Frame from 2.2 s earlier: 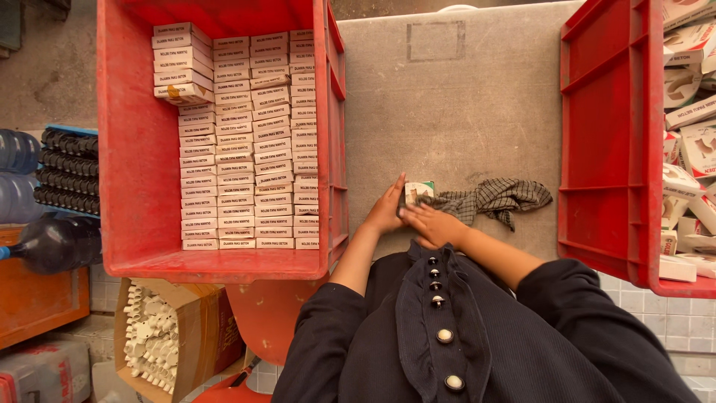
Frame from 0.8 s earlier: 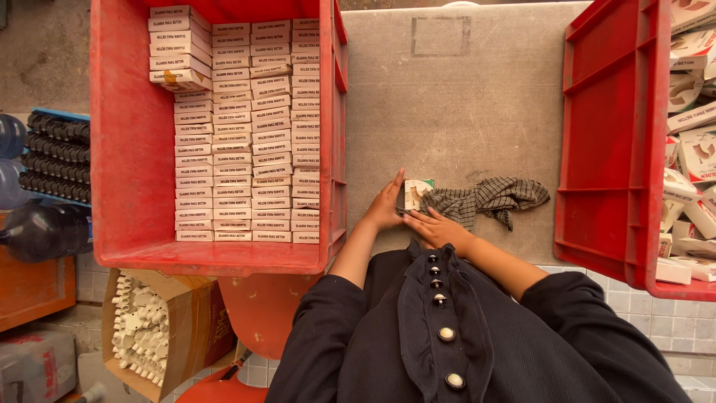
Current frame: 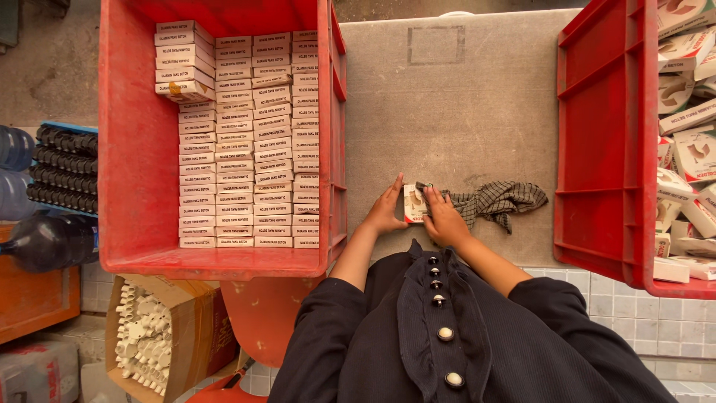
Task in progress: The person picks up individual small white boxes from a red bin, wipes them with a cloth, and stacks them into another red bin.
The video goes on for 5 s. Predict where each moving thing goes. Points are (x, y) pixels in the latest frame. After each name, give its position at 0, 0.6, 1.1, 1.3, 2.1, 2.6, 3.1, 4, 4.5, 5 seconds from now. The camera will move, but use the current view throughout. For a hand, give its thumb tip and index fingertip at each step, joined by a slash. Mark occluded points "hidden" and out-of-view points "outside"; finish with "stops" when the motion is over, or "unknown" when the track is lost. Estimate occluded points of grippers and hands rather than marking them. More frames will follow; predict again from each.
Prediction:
left hand: (409, 231)/(404, 171) (423, 228)/(414, 165) (418, 228)/(403, 164) (423, 229)/(404, 164) (413, 239)/(423, 173) (407, 235)/(405, 174) (408, 236)/(405, 174) (406, 235)/(399, 173) stops
right hand: (418, 219)/(421, 185) (410, 235)/(400, 208) (417, 247)/(403, 218) (409, 214)/(400, 182) (465, 197)/(451, 191) (420, 233)/(412, 207) (410, 223)/(404, 193) (408, 225)/(395, 198) (397, 217)/(397, 190) (415, 230)/(413, 198)

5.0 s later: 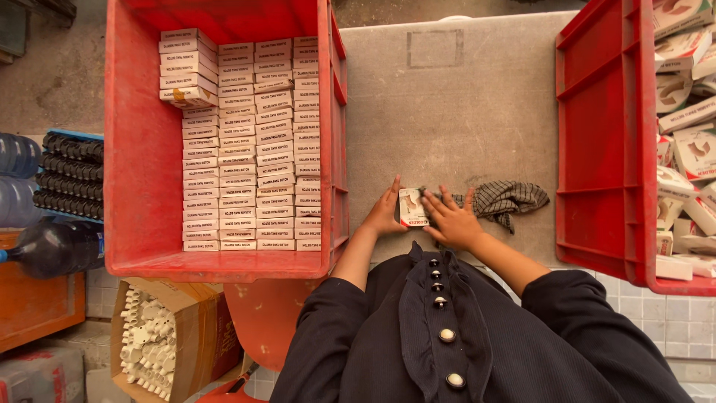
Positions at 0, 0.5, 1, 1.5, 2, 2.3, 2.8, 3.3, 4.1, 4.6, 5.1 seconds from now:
small white box: (413, 207) (411, 207) (411, 206) (414, 190) (397, 136) (241, 122) (189, 111) stops
left hand: (410, 236)/(402, 172) (410, 236)/(400, 173) (412, 236)/(398, 174) (429, 219)/(387, 178) (409, 198)/(342, 143) (249, 148)/(199, 132) (158, 97)/(131, 94) (144, 86)/(149, 100) (129, 82)/(146, 96) (182, 68)/(186, 72) (652, 81)/(640, 70)
right hand: (418, 232)/(416, 200) (410, 222)/(413, 193) (412, 217)/(418, 189) (444, 213)/(442, 212) (427, 161)/(413, 131) (236, 141)/(250, 112) (143, 113)/(183, 105) (136, 102)/(185, 91) (153, 73)/(192, 72) (239, 77)/(249, 84) (704, 138)/(667, 113)

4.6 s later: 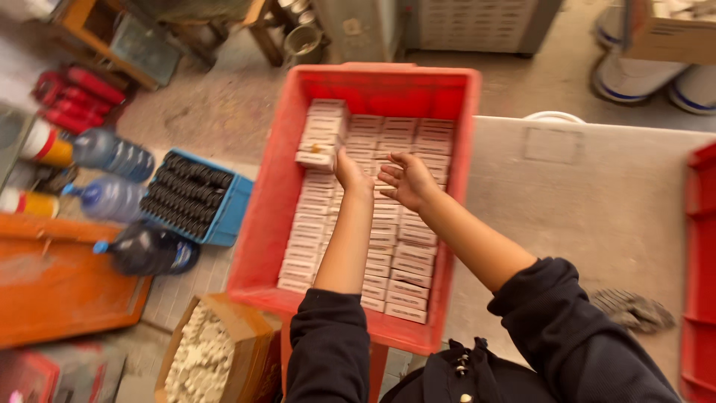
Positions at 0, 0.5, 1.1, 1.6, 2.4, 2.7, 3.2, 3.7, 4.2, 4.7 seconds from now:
small white box: hidden hidden outside outside (547, 288) (531, 300) (545, 306) (537, 307) stops
left hand: (343, 138)/(338, 139) outside outside outside (571, 329)/(534, 289) (523, 335)/(511, 271) (531, 338)/(543, 276) (526, 335)/(538, 276) (538, 340)/(540, 275) (539, 340)/(535, 272)
right hand: (388, 151)/(385, 154) outside outside outside (547, 271)/(547, 251) (537, 308)/(540, 272) (572, 302)/(557, 284) (538, 317)/(533, 285) (541, 311)/(531, 284) (533, 321)/(518, 295)

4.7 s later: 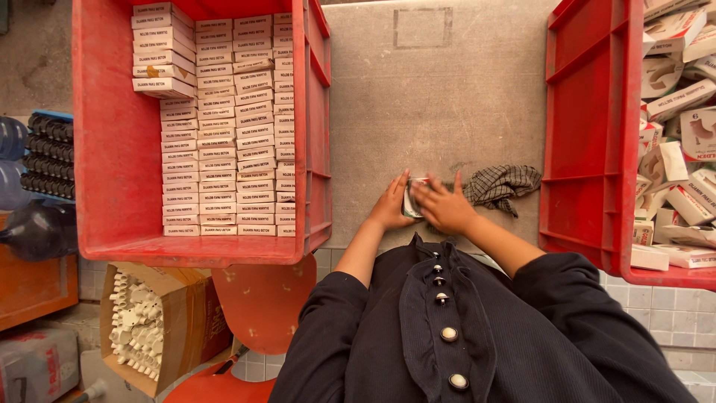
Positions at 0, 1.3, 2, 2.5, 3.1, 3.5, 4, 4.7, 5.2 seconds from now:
right hand: (415, 213)/(401, 192) (403, 207)/(402, 180) (431, 233)/(404, 220) (446, 206)/(427, 188) (409, 228)/(394, 205) (405, 208)/(391, 184) (402, 208)/(393, 183) (416, 223)/(398, 205) (419, 221)/(408, 215)

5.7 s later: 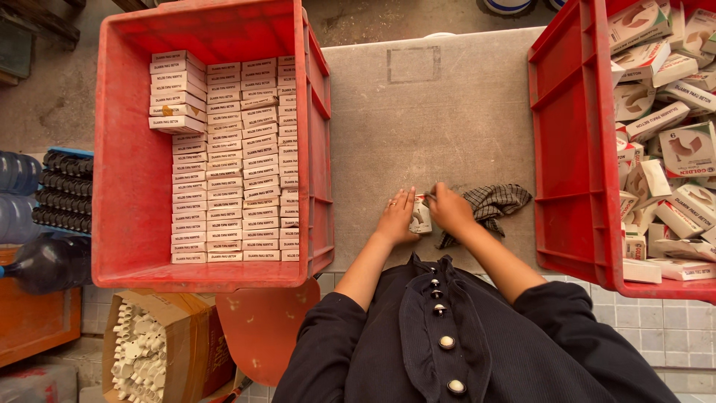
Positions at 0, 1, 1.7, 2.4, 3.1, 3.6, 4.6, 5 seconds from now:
small white box: (421, 215) (413, 214) (413, 208) (405, 216) (409, 211) stops
left hand: (422, 244)/(417, 189) (418, 244)/(413, 187) (414, 241)/(406, 186) stops
right hand: (420, 202)/(430, 197) (420, 228)/(409, 206) (405, 246)/(394, 225) (410, 224)/(404, 195) (400, 236)/(391, 215) (399, 230)/(390, 211) (411, 230)/(392, 217) (408, 250)/(397, 233)

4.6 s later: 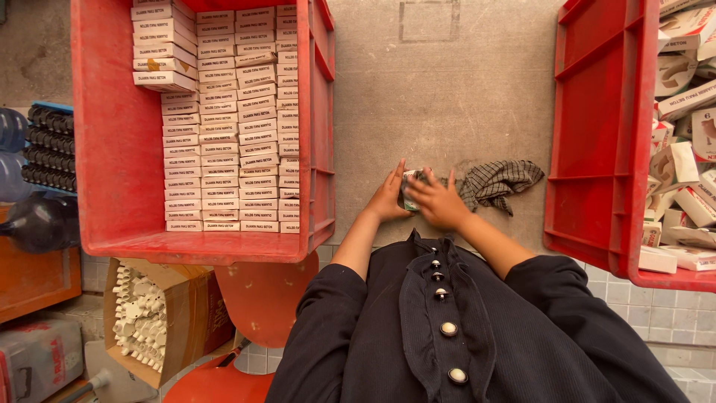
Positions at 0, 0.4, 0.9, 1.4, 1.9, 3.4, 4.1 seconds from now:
dark checkered cloth: (488, 184) (488, 184) (492, 185) (492, 186) (489, 181) (483, 180) (474, 187)
left hand: (416, 222)/(406, 158) (415, 221)/(407, 158) (416, 218)/(408, 158) (422, 222)/(435, 154) (414, 220)/(414, 157) (422, 215)/(418, 159) (419, 232)/(425, 162)
right hand: (415, 207)/(396, 192) (411, 227)/(401, 209) (445, 193)/(434, 180) (447, 188)/(433, 173) (451, 187)/(438, 175) (438, 201)/(412, 182) (459, 168)/(443, 162)

